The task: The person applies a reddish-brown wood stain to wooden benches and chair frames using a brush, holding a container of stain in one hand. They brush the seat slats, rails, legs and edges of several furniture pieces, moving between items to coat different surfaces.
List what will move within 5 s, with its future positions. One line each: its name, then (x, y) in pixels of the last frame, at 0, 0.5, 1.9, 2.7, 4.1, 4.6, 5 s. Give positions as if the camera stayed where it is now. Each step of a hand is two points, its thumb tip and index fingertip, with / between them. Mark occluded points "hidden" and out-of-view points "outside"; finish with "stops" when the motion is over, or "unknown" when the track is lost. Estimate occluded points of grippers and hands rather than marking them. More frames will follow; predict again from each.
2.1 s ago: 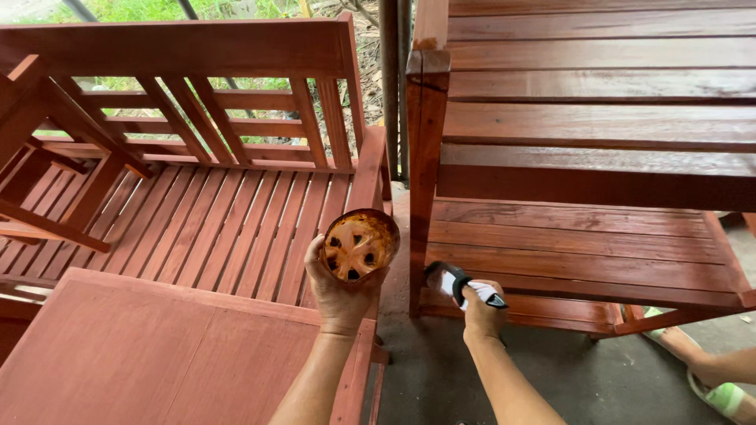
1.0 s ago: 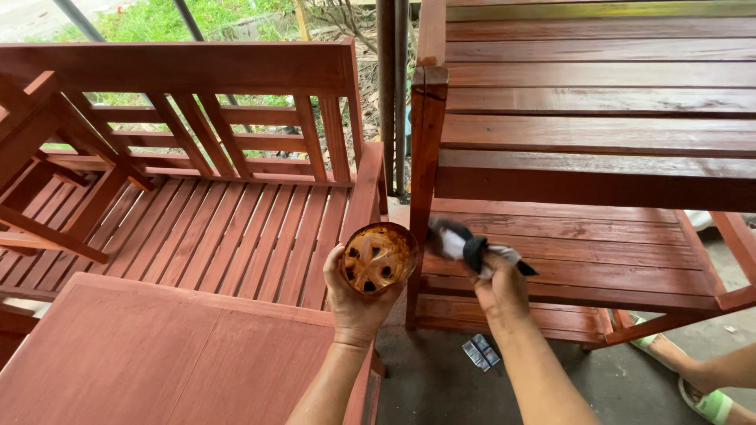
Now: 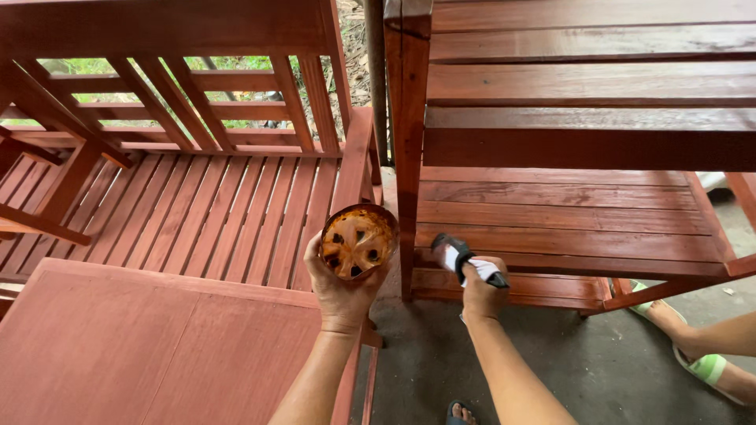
round plastic cup of wood stain: (358, 242) (364, 252) (416, 275) (552, 253) (466, 253) (546, 256) (599, 259)
black paintbrush with white wrap: (465, 261) (464, 260) (426, 237) (687, 259) hidden (589, 281) (719, 283)
left hand: (390, 263)/(329, 234) (392, 271)/(332, 244) (443, 299)/(384, 256) (576, 280)/(522, 236) (485, 279)/(432, 233) (569, 287)/(518, 234) (620, 292)/(568, 239)
right hand: (465, 252)/(474, 249) (462, 251)/(467, 248) (416, 238)/(413, 234) (682, 256)/(683, 252) (447, 241)/(448, 236) (585, 281)/(586, 277) (714, 282)/(712, 276)

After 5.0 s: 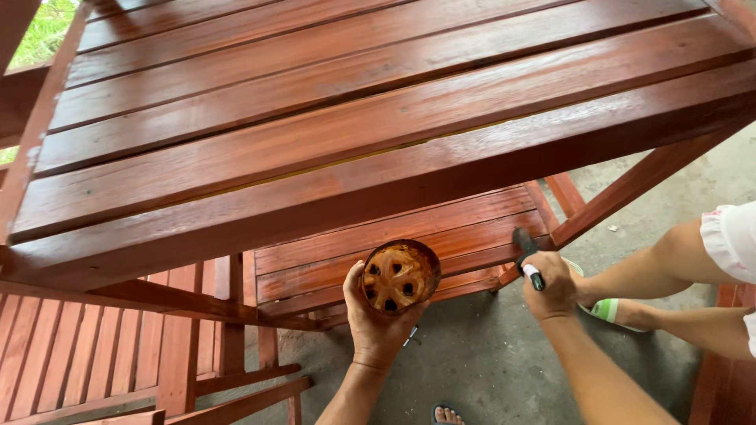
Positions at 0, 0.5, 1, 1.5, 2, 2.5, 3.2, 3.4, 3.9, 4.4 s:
round plastic cup of wood stain: (399, 275) (391, 265) (354, 263) (280, 279) (334, 263) (407, 247) (419, 257) (416, 258) (444, 239) (469, 234)
black paintbrush with white wrap: (528, 259) (521, 268) (476, 260) (333, 303) (462, 253) (555, 246) (561, 252) (559, 245) (626, 200) (678, 194)
left hand: (425, 302)/(366, 264) (418, 287)/(358, 258) (382, 280)/(319, 255) (314, 296)/(244, 276) (364, 281)/(300, 255) (432, 270)/(375, 237) (441, 282)/(386, 248) (440, 281)/(386, 246) (468, 264)/(410, 224) (488, 266)/(431, 215)
right hand: (525, 257)/(520, 254) (513, 271)/(517, 265) (472, 263)/(467, 258) (318, 295)/(318, 289) (458, 248)/(462, 241) (554, 252)/(548, 243) (554, 250)/(556, 245) (555, 241)/(554, 239) (618, 209)/(621, 201) (658, 222)/(644, 209)

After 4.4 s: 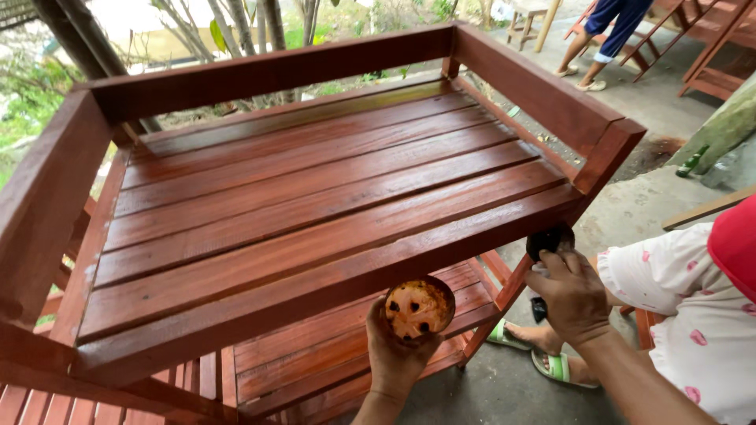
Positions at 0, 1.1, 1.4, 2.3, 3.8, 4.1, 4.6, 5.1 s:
round plastic cup of wood stain: (418, 309) (411, 297) (419, 296) (396, 311) outside (306, 382) (402, 326) (435, 309)
black paintbrush with white wrap: (546, 266) (532, 280) (554, 266) (596, 266) (177, 423) (313, 351) (522, 270) (593, 247)
left hand: (436, 333)/(388, 297) (432, 316)/(384, 280) (446, 321)/(394, 286) (418, 330)/(364, 304) outside/(225, 417) (342, 400)/(271, 378) (427, 350)/(365, 324) (456, 336)/(397, 305)
right hand: (539, 286)/(530, 277) (533, 302)/(527, 294) (554, 289)/(545, 277) (584, 264)/(602, 269) outside (314, 361)/(313, 357) (519, 278)/(526, 271) (581, 252)/(595, 252)

